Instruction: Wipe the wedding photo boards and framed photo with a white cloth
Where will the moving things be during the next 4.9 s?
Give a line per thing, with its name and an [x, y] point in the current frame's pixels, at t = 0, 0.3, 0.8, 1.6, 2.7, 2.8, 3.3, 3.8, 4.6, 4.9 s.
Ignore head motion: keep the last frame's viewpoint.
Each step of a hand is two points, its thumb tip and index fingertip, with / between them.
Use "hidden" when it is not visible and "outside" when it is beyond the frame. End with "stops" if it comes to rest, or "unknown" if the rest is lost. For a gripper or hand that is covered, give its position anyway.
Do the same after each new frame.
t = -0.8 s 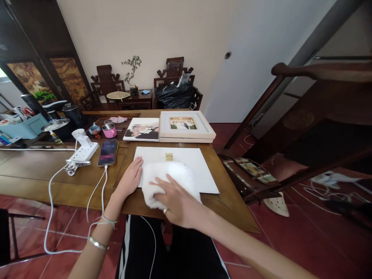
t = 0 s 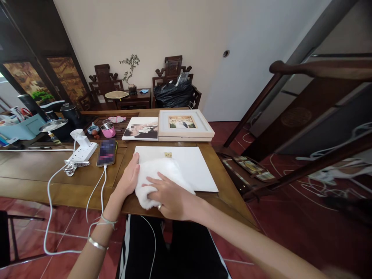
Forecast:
fluffy white cloth: [160, 181] [165, 156] [159, 147] [204, 175] [197, 167] [192, 154] [201, 178] [188, 154] [177, 155] [175, 162]
left hand: [138, 164]/[139, 154] [142, 166]/[144, 159] stops
right hand: [161, 202]/[149, 202] [167, 166]/[158, 165] [153, 148]/[148, 148] [216, 191]/[200, 182] [207, 181]/[192, 171] [195, 163]/[185, 157] [216, 197]/[198, 190] [186, 162]/[175, 159] [174, 167]/[163, 163] [170, 180]/[159, 173]

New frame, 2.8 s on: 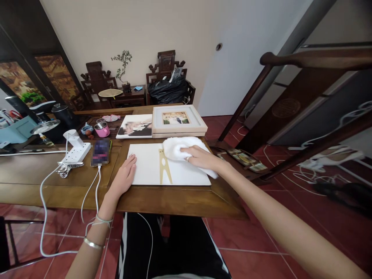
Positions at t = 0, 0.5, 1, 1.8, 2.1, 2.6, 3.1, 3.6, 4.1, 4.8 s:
fluffy white cloth: [185, 150] [194, 173] [181, 150] [170, 151] [168, 159] [161, 154] [161, 176] [158, 147] [152, 173] [150, 147]
left hand: [137, 165]/[138, 158] [137, 165]/[138, 158] [137, 166]/[139, 158] [136, 166]/[139, 158] [137, 166]/[139, 158] [136, 166]/[139, 158] [135, 166]/[139, 158] [135, 164]/[136, 156] [129, 162]/[130, 150] [136, 166]/[140, 159]
right hand: [188, 159]/[178, 153] [208, 191]/[191, 185] [179, 158]/[169, 156] [168, 164]/[157, 161] [164, 177]/[153, 171] [157, 169]/[147, 164] [153, 202]/[143, 193] [149, 159]/[143, 154] [158, 191]/[147, 194] [144, 149]/[138, 149]

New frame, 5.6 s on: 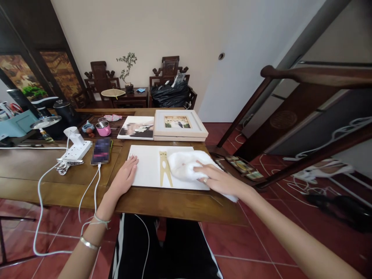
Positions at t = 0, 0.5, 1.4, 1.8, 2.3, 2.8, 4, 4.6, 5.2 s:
fluffy white cloth: [192, 167] [190, 155] [180, 158] [183, 176] [171, 155] [168, 166] [157, 156] [161, 154] [156, 178]
right hand: [200, 179]/[189, 171] [191, 163]/[182, 157] [177, 170]/[167, 169] [187, 194]/[176, 195] [167, 170]/[156, 166] [167, 183]/[155, 180] [147, 172]/[141, 164] [157, 164]/[150, 159] [162, 198]/[150, 199]

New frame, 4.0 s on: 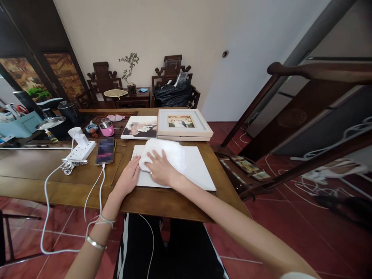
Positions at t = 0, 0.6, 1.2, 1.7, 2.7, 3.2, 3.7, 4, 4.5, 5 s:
fluffy white cloth: [161, 156] [166, 154] [161, 178] [154, 150] [196, 166] [193, 153] [199, 172] [188, 151] [188, 180] [177, 154]
left hand: [141, 166]/[144, 159] [142, 166]/[144, 158] [137, 163]/[138, 152] [142, 166]/[145, 160] stops
right hand: [152, 172]/[145, 164] [162, 164]/[154, 159] [168, 198]/[155, 200] [147, 153]/[140, 154] [205, 180]/[195, 171] [195, 162]/[187, 155] [208, 187]/[197, 178] [184, 154]/[176, 149] [196, 200]/[182, 194] [172, 165]/[161, 161]

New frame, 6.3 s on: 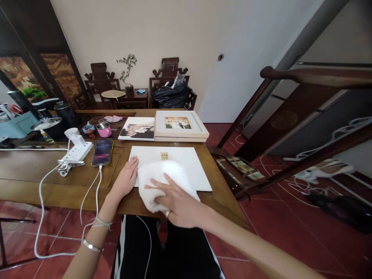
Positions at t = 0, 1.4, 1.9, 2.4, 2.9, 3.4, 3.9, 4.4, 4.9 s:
fluffy white cloth: [166, 184] [164, 154] [157, 176] [152, 150] [174, 150] [198, 174] [188, 151] [200, 183] [189, 150]
right hand: [167, 209]/[154, 207] [152, 162]/[146, 157] [166, 193]/[153, 197] [146, 155]/[139, 156] [171, 149]/[165, 149] [206, 186]/[195, 180] [185, 157]/[178, 153] [210, 204]/[201, 206] [185, 160]/[178, 160]

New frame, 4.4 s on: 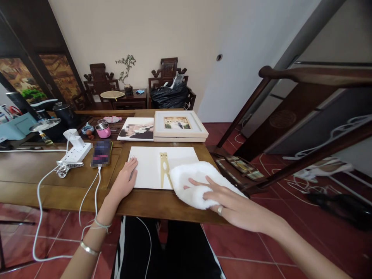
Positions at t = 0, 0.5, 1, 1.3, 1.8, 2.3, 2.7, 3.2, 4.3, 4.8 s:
fluffy white cloth: [199, 184] [189, 150] [198, 181] [186, 151] [180, 181] [170, 150] [170, 176] [165, 152] [160, 151] [158, 176]
right hand: [210, 204]/[201, 206] [184, 161]/[178, 160] [205, 201]/[198, 202] [183, 160]/[177, 158] [180, 203]/[169, 204] [161, 158]/[155, 155] [162, 199]/[153, 194] [154, 164]/[149, 159] [147, 158]/[143, 153] [162, 194]/[156, 197]

